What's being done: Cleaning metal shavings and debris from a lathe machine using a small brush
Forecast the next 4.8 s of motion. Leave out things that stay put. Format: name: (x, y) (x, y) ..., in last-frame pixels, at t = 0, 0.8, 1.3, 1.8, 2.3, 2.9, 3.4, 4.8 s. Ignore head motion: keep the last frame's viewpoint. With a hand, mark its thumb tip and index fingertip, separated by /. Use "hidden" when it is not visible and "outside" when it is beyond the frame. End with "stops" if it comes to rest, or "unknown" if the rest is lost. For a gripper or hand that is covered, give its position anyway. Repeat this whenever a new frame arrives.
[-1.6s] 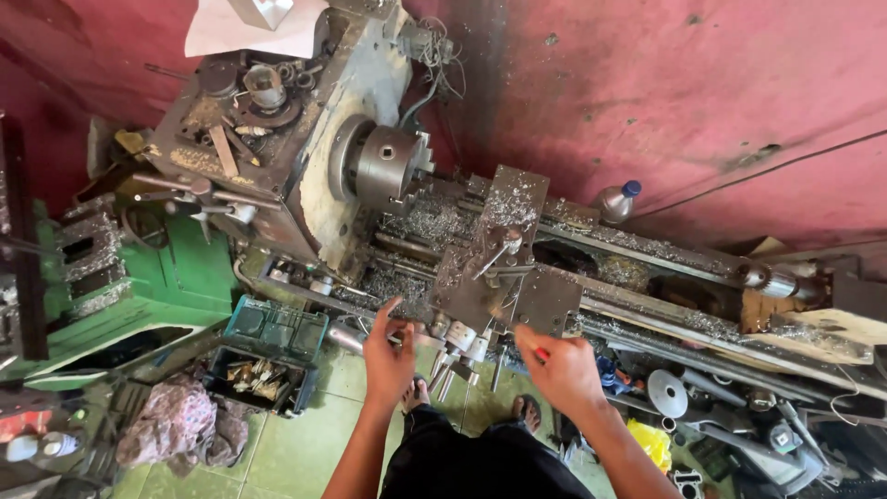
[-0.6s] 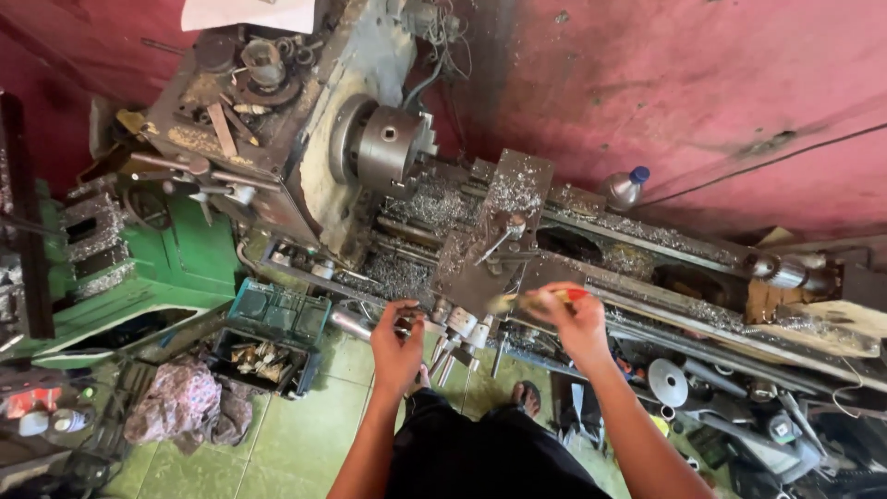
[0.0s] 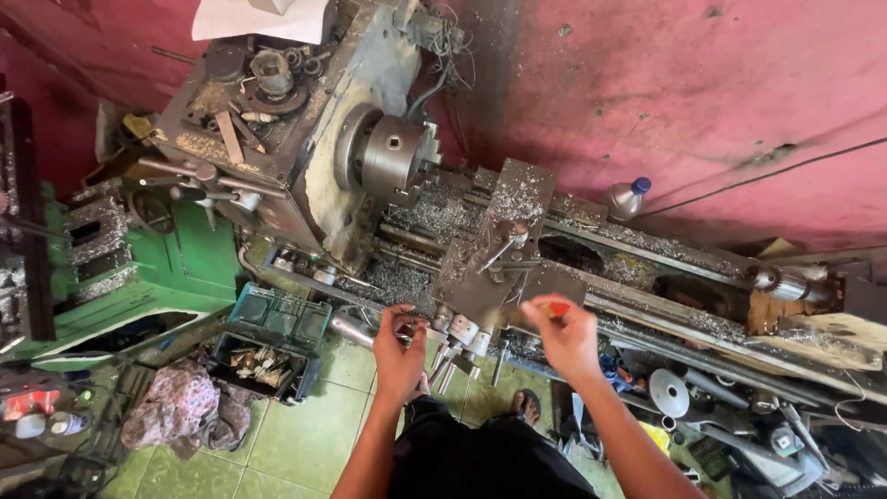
small red-handled paintbrush: (535, 312) (522, 311) (526, 317) (499, 320) (495, 319) (488, 304) (480, 339) (506, 313)
small metal part: (406, 331) (400, 331) (405, 328) (406, 326) (401, 314) (394, 333) (397, 349) hidden
left hand: (422, 329)/(415, 311) (418, 329)/(411, 311) (421, 327)/(416, 309) (423, 328)/(417, 306) (418, 316)/(414, 298) (409, 326)/(409, 314) (419, 339)/(417, 320) (419, 299)/(454, 287)
right hand: (528, 311)/(530, 310) (518, 314)/(514, 312) (519, 324)/(515, 322) (500, 330)/(484, 323) (495, 329)/(479, 319) (485, 309)/(473, 304) (478, 341)/(475, 338) (526, 298)/(523, 297)

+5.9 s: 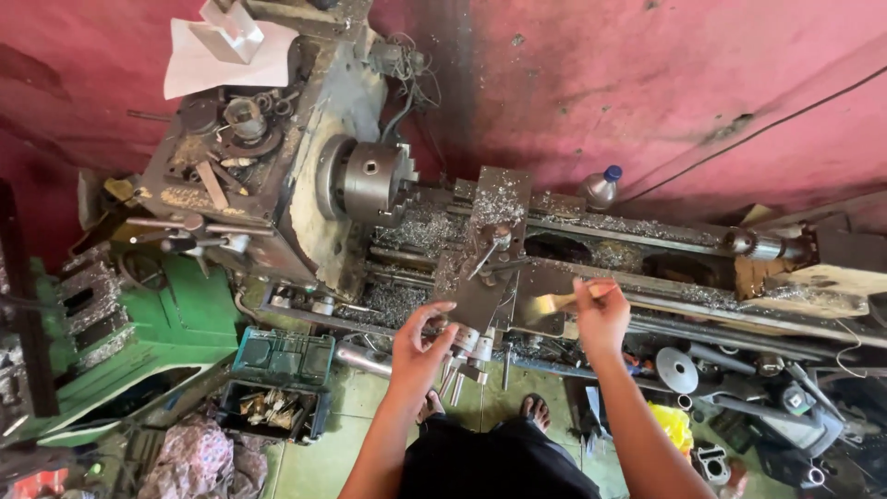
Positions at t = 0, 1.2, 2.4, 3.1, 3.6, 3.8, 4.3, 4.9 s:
small red-handled paintbrush: (568, 298) (559, 281) (596, 281) (586, 295) (567, 319) (566, 299) (594, 300) (609, 258)
small metal part: (434, 328) (561, 353) (540, 356) (528, 349) (538, 353) (536, 354) (527, 346) (532, 353)
left hand: (457, 329)/(452, 306) (579, 352)/(572, 357) (557, 356)/(543, 339) (542, 346)/(534, 343) (552, 347)/(541, 352) (552, 346)/(536, 355) (540, 348)/(533, 344) (548, 343)/(535, 365)
right hand: (578, 282)/(585, 289) (553, 280)/(555, 278) (592, 279)/(594, 278) (584, 296)/(580, 294) (561, 316)/(560, 317) (564, 302)/(561, 302) (587, 298)/(585, 297) (601, 260)/(601, 256)

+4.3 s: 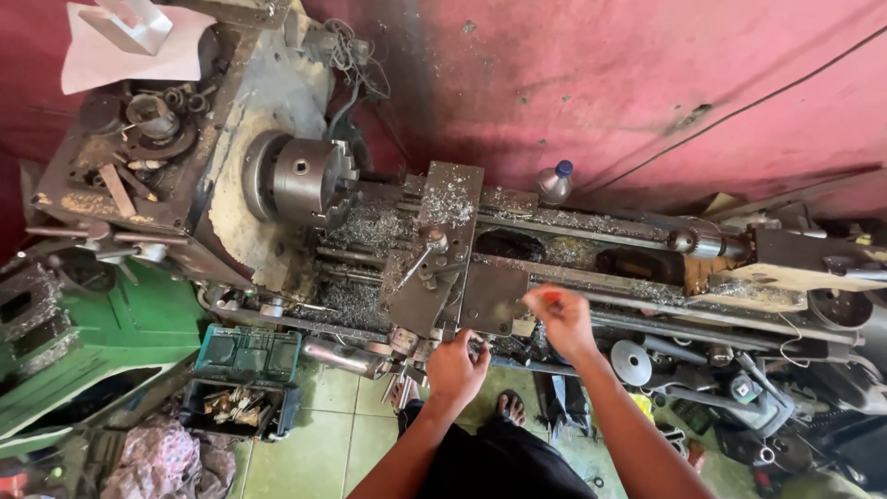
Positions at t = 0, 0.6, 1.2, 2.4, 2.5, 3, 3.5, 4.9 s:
small red-handled paintbrush: (535, 304) (552, 259) (497, 259) (498, 299) (490, 316) (515, 287) (488, 296) (506, 272)
small metal part: (474, 348) (477, 356) (475, 357) (491, 382) (491, 381) (485, 375) (484, 378) (483, 390)
left hand: (486, 350)/(480, 346) (493, 346)/(480, 367) (491, 354)/(481, 356) (497, 391)/(503, 380) (496, 393)/(503, 381) (495, 380)/(495, 369) (492, 388)/(494, 379) (490, 400)/(492, 390)
right hand: (528, 302)/(526, 300) (544, 262)/(544, 258) (494, 258)/(498, 253) (496, 296)/(496, 293) (489, 311)/(486, 305) (507, 282)/(507, 278) (492, 287)/(488, 285) (513, 264)/(512, 268)

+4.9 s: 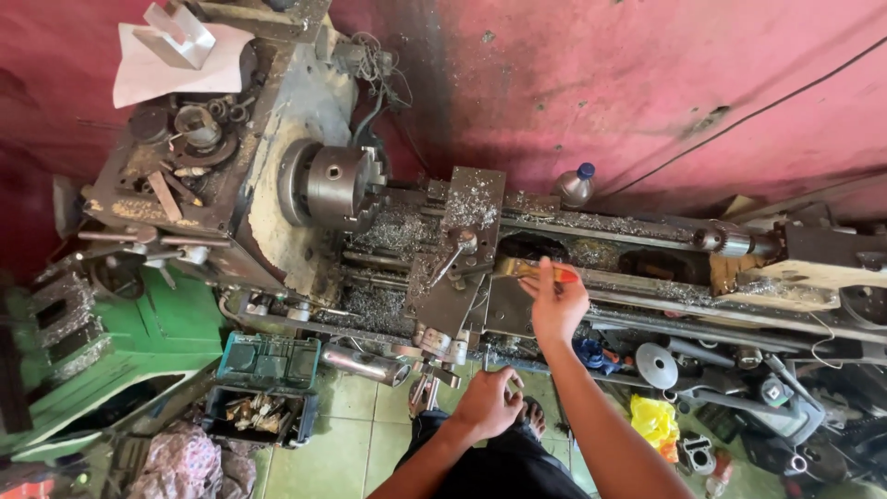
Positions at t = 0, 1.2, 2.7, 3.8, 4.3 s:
small red-handled paintbrush: (535, 270) (507, 320) (489, 341) (501, 341) (532, 277)
small metal part: (513, 390) (515, 405) (525, 409) (517, 413) (514, 410)
left hand: (520, 399)/(522, 389) (528, 409)/(520, 400) (532, 415)/(525, 413) (521, 420)/(520, 418) (520, 421)/(521, 416)
right hand: (543, 263)/(540, 267) (514, 309)/(511, 315) (492, 347)/(481, 344) (517, 348)/(504, 350) (534, 276)/(533, 275)

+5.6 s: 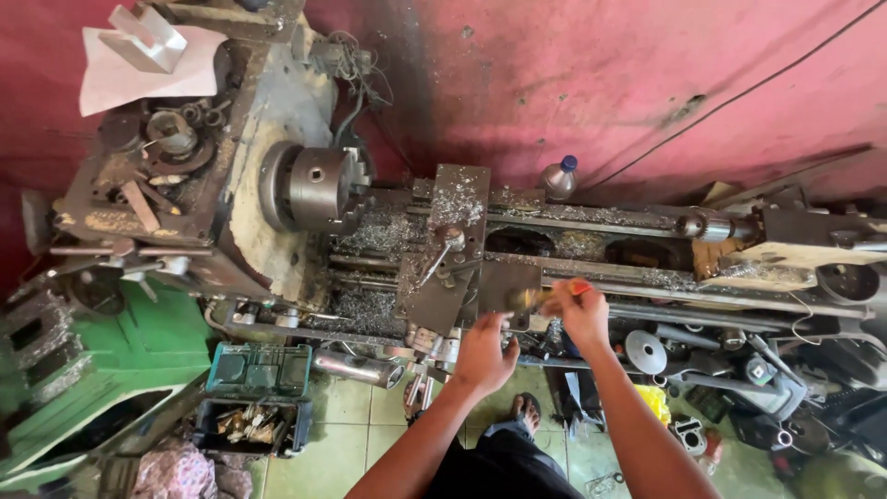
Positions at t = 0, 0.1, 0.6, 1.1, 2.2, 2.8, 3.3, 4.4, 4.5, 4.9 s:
small red-handled paintbrush: (549, 294) (560, 305) (563, 297) (583, 304) (607, 314) (580, 305) (572, 305) (642, 322) (679, 324) (628, 317)
small metal part: (506, 337) (509, 337) (523, 339) (527, 345) hidden (555, 349) (554, 350) (544, 371) (546, 371) (556, 370)
left hand: (512, 342)/(511, 315) (523, 333)/(522, 303) (528, 345)/(525, 330) (533, 351)/(531, 342) (568, 346)/(563, 325) (565, 357)/(565, 349) (562, 357)/(567, 346) (553, 378)/(555, 375) (554, 379)/(558, 374) (565, 379)/(568, 373)
right hand: (555, 285)/(554, 292) (560, 293)/(565, 295) (565, 281)/(566, 289) (595, 294)/(596, 303) (624, 308)/(630, 317) (593, 297)/(593, 305) (578, 295)/(575, 304) (652, 331)/(645, 315) (680, 320)/(674, 318) (628, 310)/(624, 310)

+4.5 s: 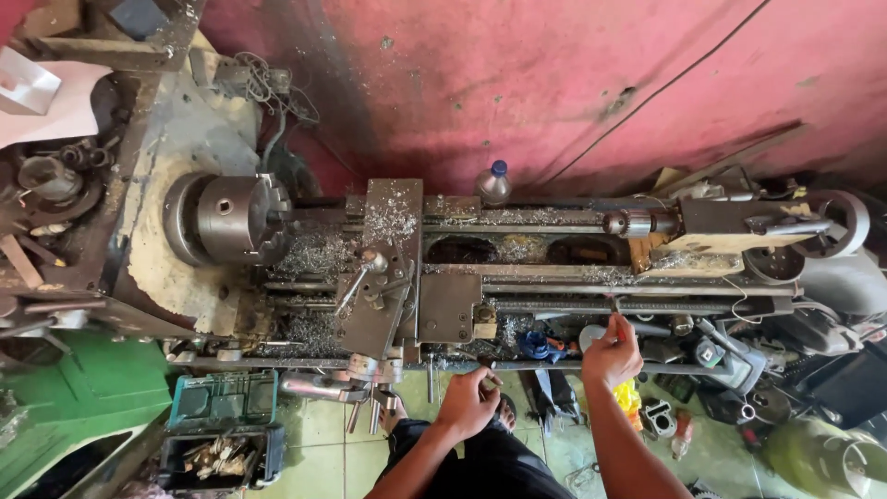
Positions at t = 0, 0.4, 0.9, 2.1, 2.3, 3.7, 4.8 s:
small red-handled paintbrush: (617, 322) (569, 319) (556, 324) (738, 287) (735, 288) (713, 285) (700, 287)
small metal part: (489, 384) (500, 381) (507, 380) (540, 374) (600, 336) hidden (500, 332)
left hand: (498, 391)/(501, 386) (509, 390)/(512, 383) (516, 387)/(519, 382) (552, 376)/(556, 373) (612, 344)/(612, 342) (573, 307)/(570, 278) (508, 334)/(513, 325)
right hand: (617, 318)/(613, 316) (567, 312)/(565, 313) (560, 325)/(555, 324) (739, 293)/(729, 286) (734, 292)/(729, 290) (696, 283)/(693, 281) (698, 287)/(694, 285)

